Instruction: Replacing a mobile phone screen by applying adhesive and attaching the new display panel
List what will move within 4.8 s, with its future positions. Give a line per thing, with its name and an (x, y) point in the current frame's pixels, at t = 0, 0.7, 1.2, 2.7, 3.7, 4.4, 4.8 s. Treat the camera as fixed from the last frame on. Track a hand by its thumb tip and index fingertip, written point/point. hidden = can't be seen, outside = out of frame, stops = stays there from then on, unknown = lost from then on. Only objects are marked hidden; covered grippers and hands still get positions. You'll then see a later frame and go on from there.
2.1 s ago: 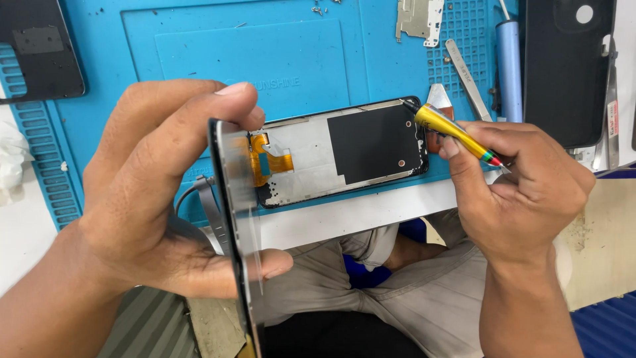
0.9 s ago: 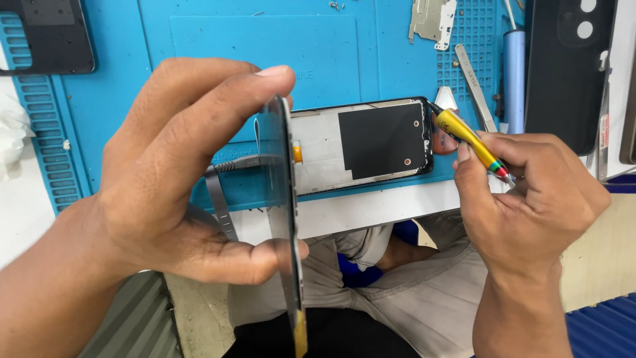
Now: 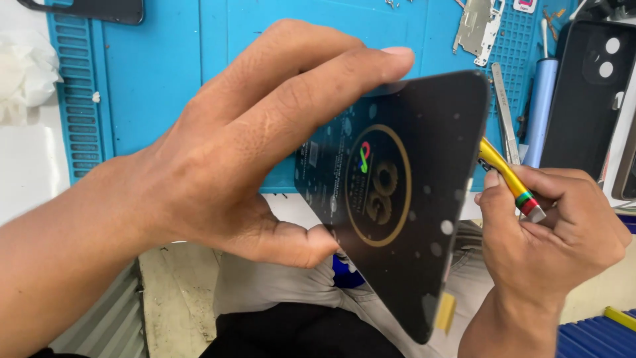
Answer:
black replacement display panel: (388, 194) (385, 190) (430, 180) (357, 143) (362, 154) stops
yellow adhesive tube: (507, 176) (550, 183) (625, 154) (317, 122) (302, 130) stops
left hand: (350, 234)/(389, 63) (357, 244)/(393, 64) (391, 225)/(451, 77) (431, 138)/(451, 109) (435, 149)/(457, 133) (433, 151)/(460, 128) (434, 150)/(462, 127)
right hand: (496, 167)/(517, 170) (542, 170)/(570, 186) (624, 175)/outside (329, 133)/(303, 111) (311, 142)/(290, 132) (308, 143)/(287, 133) (306, 140)/(290, 128)

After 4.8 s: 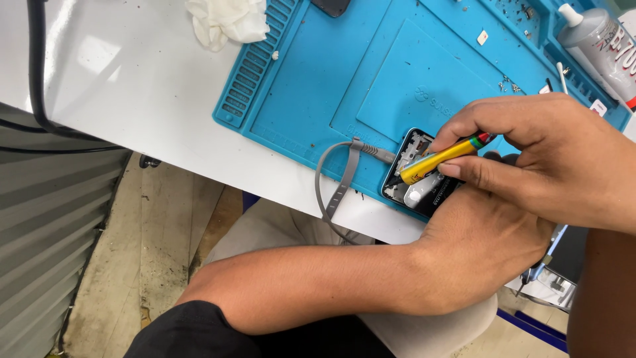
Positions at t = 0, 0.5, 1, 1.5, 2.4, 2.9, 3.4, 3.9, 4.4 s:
black replacement display panel: (435, 195) (441, 192) (442, 187) (441, 186) (445, 183) stops
yellow adhesive tube: (442, 159) (447, 154) (451, 147) (460, 141) (467, 133) (474, 126) (481, 121) (487, 115) (492, 112)
left hand: (509, 215)/(535, 206) (499, 217)/(525, 218) (508, 216)/(530, 211) (512, 217)/(539, 202) (512, 221)/(540, 197) (518, 222)/(545, 192) (521, 221)/(546, 190) (519, 223)/(542, 194) (517, 226)/(542, 195)
right hand: (446, 170)/(431, 155) (449, 163)/(438, 148) (451, 156)/(441, 144) (457, 149)/(449, 139) (467, 138)/(459, 129) (473, 132)/(466, 120) (477, 130)/(476, 116) (480, 124)/(482, 112) (488, 119)/(488, 109)

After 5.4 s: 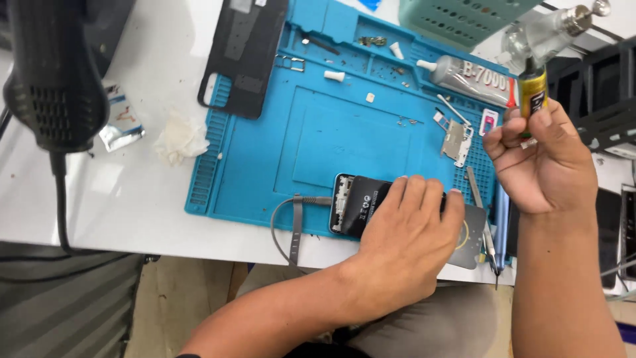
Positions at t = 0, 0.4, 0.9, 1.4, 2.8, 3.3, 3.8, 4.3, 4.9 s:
black replacement display panel: (417, 221) (426, 225) (431, 228) (431, 229) (445, 228) (438, 229) (417, 233) (421, 236) (436, 241)
yellow adhesive tube: (533, 94) (562, 107) (599, 103) (530, 26) (502, 49) hidden hidden hidden hidden
left hand: (428, 250)/(450, 196) (425, 249)/(466, 198) (423, 257)/(471, 200) (421, 261)/(472, 199) (419, 260)/(471, 193) (415, 260)/(465, 184) (411, 281)/(435, 190) (417, 276)/(441, 190) (429, 275)/(458, 192)
right hand: (535, 114)/(537, 108) (583, 113)/(531, 108) (614, 103)/(572, 96) (508, 31)/(515, 36) (510, 77)/(527, 73) (526, 210)/(520, 194) (435, 207)/(422, 184) (400, 195)/(397, 188) (399, 191)/(400, 194)

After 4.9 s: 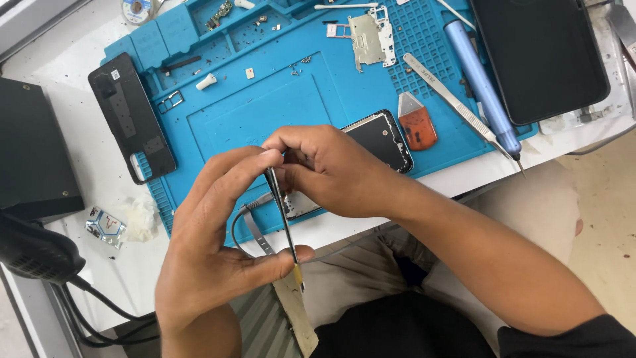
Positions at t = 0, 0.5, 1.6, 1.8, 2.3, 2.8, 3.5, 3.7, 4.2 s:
black replacement display panel: (283, 219) (284, 214) (283, 219) (282, 214) (270, 200) (267, 198) (287, 200) (290, 206) (330, 198)
blue protective film: hidden hidden (324, 201) (355, 217) (457, 283) (552, 204) (563, 64) (551, 64) (551, 64)
left hand: (311, 250)/(273, 156) (315, 252)/(274, 157) (316, 247)/(271, 157) (315, 245)/(269, 149) (301, 243)/(245, 146) (303, 240)/(247, 148) (309, 244)/(258, 150) (314, 245)/(254, 161) (326, 244)/(269, 159)
right hand: (271, 171)/(268, 175) (283, 169)/(274, 165) (339, 180)/(306, 183) (389, 177)/(363, 182) (491, 258)/(483, 266) (608, 211)/(621, 204) (581, 103)/(580, 77) (587, 106)/(609, 66) (369, 180)/(369, 107)

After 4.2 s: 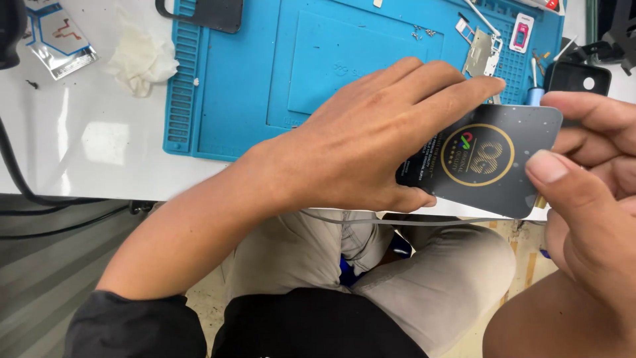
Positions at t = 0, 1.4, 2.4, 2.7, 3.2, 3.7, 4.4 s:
black replacement display panel: (472, 159) (408, 144) (404, 142) (404, 141) stops
left hand: (422, 201)/(494, 86) (311, 167)/(325, 145) (313, 171)/(326, 145) (317, 168)/(325, 145) (332, 175)/(327, 155) (335, 153)/(322, 156) (342, 163)/(336, 147)
right hand: (544, 159)/(558, 101) (487, 149)/(498, 115) (476, 147)/(485, 114) (473, 147)/(484, 113) (466, 141)/(483, 110) (461, 141)/(477, 112) (456, 138)/(471, 120)

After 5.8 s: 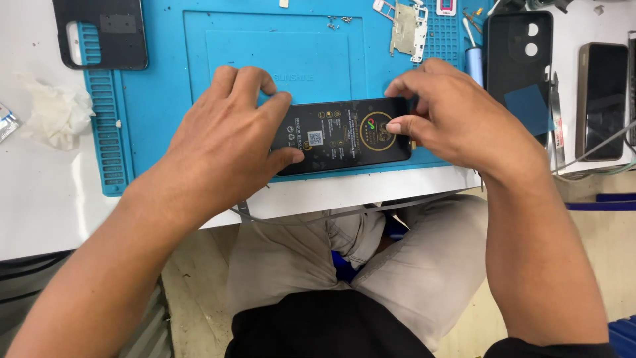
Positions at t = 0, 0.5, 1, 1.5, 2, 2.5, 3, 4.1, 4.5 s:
black replacement display panel: (340, 136) (343, 138) (345, 153) (395, 230) (447, 320) (451, 330) (450, 328) (443, 323) (443, 325)
light blue phone body: (340, 138) (343, 140) (345, 146) (397, 227) (451, 308) (453, 319) (451, 318) (443, 313) (443, 315)
gray charging cable with strap: (243, 212) (243, 212) (240, 230) (279, 199) (501, 261) (487, 290) (485, 290) (458, 274) (458, 275)
left hand: (297, 158)/(278, 104) (303, 164)/(294, 114) (300, 172)/(297, 127) (338, 214)/(328, 160) (454, 324)/(457, 276) (478, 352)/(486, 331) (466, 343)/(475, 325) (474, 337)/(474, 317) (471, 334)/(471, 319)
right hand: (395, 127)/(391, 104) (398, 129)/(401, 105) (359, 158)/(366, 151) (400, 238)/(396, 225) (437, 324)/(437, 306) (433, 338)/(432, 327) (428, 333)/(433, 312) (444, 338)/(446, 353) (442, 340)/outside

